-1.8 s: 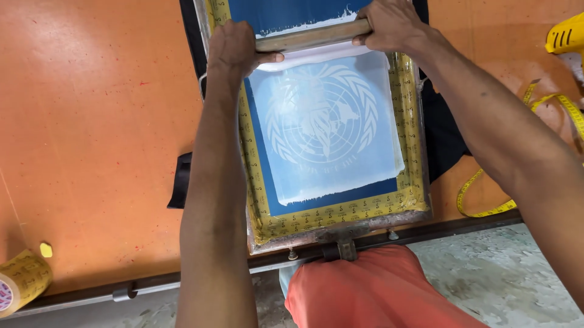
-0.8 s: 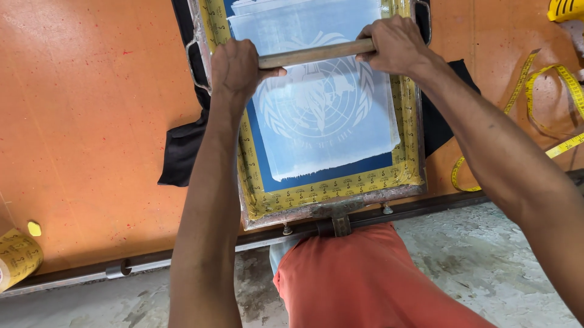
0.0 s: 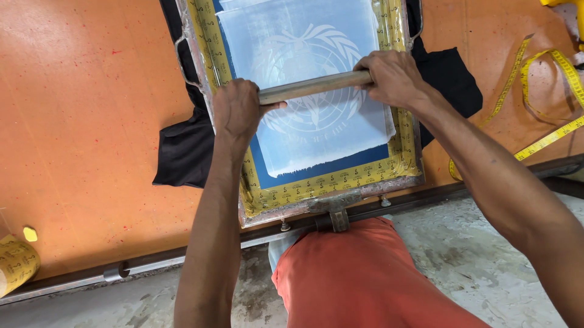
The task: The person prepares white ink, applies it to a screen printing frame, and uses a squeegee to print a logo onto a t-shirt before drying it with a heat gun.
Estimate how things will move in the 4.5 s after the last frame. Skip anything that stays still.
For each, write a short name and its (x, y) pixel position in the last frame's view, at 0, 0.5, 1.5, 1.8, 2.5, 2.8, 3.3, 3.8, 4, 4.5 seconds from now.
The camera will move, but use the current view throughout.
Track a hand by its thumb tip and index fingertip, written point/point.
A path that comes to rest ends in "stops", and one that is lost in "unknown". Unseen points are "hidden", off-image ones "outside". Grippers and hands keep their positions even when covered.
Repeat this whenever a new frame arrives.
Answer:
wooden squeegee: (315, 87) (319, 109) (330, 149) (331, 162) (337, 184) (339, 201) stops
left hand: (281, 110)/(249, 111) (292, 134)/(258, 127) (296, 175)/(273, 162) (296, 184)/(274, 165) (301, 198)/(282, 184) (319, 227)/(288, 202) (223, 215)/(234, 210) (229, 204)/(246, 218) (225, 206)/(242, 217) (222, 209)/(243, 224)
right hand: (362, 87)/(360, 71) (372, 107)/(364, 91) (386, 144)/(372, 128) (386, 161)/(374, 140) (390, 176)/(378, 159) (379, 209)/(381, 174) (453, 146)/(431, 153) (436, 143)/(423, 155) (432, 142)/(419, 154) (436, 141)/(415, 154)

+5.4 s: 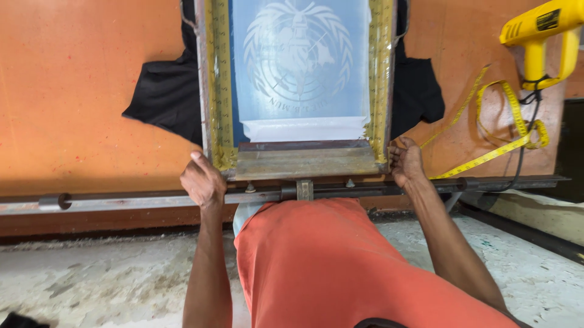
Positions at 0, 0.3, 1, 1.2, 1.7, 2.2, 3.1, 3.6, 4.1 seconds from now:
screen printing frame with blue mesh: (299, 20) (300, 14) (301, 7) (297, 5) (291, 18) (281, 32) outside outside outside
left hand: (195, 150)/(208, 174) (198, 152)/(209, 173) (197, 154)/(207, 176) (195, 154)/(207, 172) (196, 152)/(197, 151) (213, 150)/(206, 155) outside/(4, 222) unknown
right hand: (405, 136)/(388, 148) (404, 138)/(387, 149) (406, 139)/(386, 148) (406, 138)/(387, 147) (409, 136)/(386, 146) (408, 125)/(394, 126) (182, 172)/(186, 181) (152, 167)/(158, 182) (142, 168)/(148, 182)

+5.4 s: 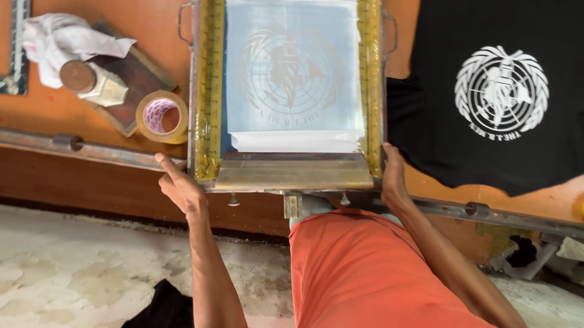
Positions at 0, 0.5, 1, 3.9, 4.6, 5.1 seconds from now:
screen printing frame with blue mesh: (290, 38) (307, 37) (342, 80) hidden (364, 69) (364, 69)
right hand: (389, 147)/(377, 148) (380, 150)/(368, 159) (444, 177)/(432, 175) unknown

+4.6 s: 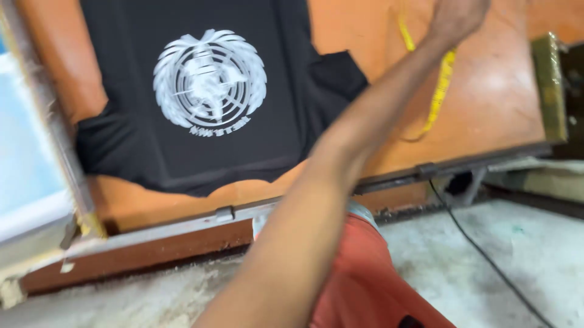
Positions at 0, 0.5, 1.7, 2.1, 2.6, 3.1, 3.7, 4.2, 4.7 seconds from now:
screen printing frame with blue mesh: (18, 128) (18, 128) (37, 168) (58, 185) (57, 194) (54, 197) (19, 176) outside outside
yellow heat gun: hidden (489, 145) (208, 134) (161, 116) (148, 106) (124, 98) (109, 105) (107, 57) (107, 23)
yellow measuring tape: (436, 73) (404, 30) stops
left hand: (476, 11)/(474, 11) (249, 171)/(246, 161) (99, 239)/(105, 246) (83, 252)/(110, 230) (83, 253)/(111, 229) (88, 255)/(118, 231) (75, 256)/(105, 232) (93, 239)/(110, 241) (92, 227)/(85, 245)

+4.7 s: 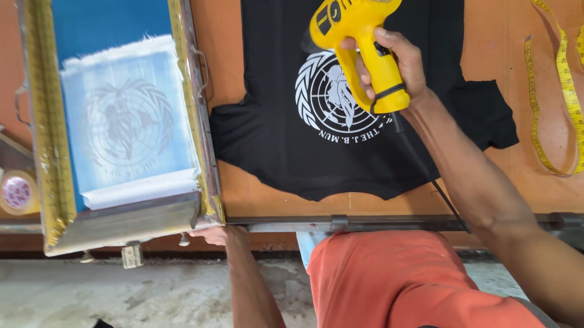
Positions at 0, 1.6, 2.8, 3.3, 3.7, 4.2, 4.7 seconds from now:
screen printing frame with blue mesh: (119, 91) hidden (116, 90) (121, 84) (118, 83) (117, 85) (137, 87)
yellow heat gun: (358, 26) (395, 6) (416, 8) (436, 9) (459, 18) (479, 49) (494, 80)
right hand: (382, 31)/(349, 53) (416, 20)/(379, 37) (429, 20)/(394, 35) (457, 19)/(420, 36) (489, 25)/(443, 42) (513, 56)/(468, 67) (526, 97)/(477, 106)

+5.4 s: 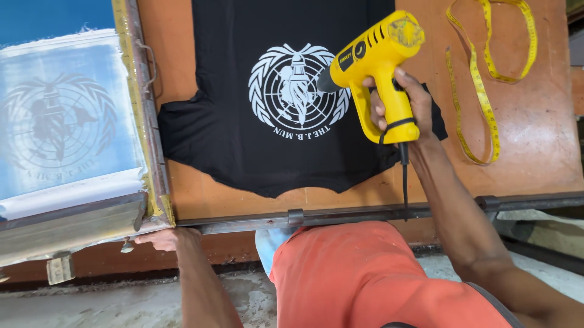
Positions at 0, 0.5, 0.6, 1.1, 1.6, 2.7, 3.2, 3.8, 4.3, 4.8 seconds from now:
screen printing frame with blue mesh: (53, 82) (50, 81) (49, 79) (50, 78) (49, 79) (46, 87) (48, 90) (65, 96) (60, 89) (52, 90)
yellow heat gun: (376, 62) (344, 21) (340, 20) (322, 23) (334, 39) (317, 94) (345, 94) (376, 100) (382, 72) (359, 30)
right hand: (402, 69)/(372, 82) (368, 28)/(340, 47) (362, 25)/(336, 45) (346, 28)/(319, 47) (356, 46)/(329, 66) (342, 101)/(315, 120) (366, 110)/(338, 124) (401, 114)/(368, 128) (408, 81)/(375, 93) (383, 40)/(353, 56)

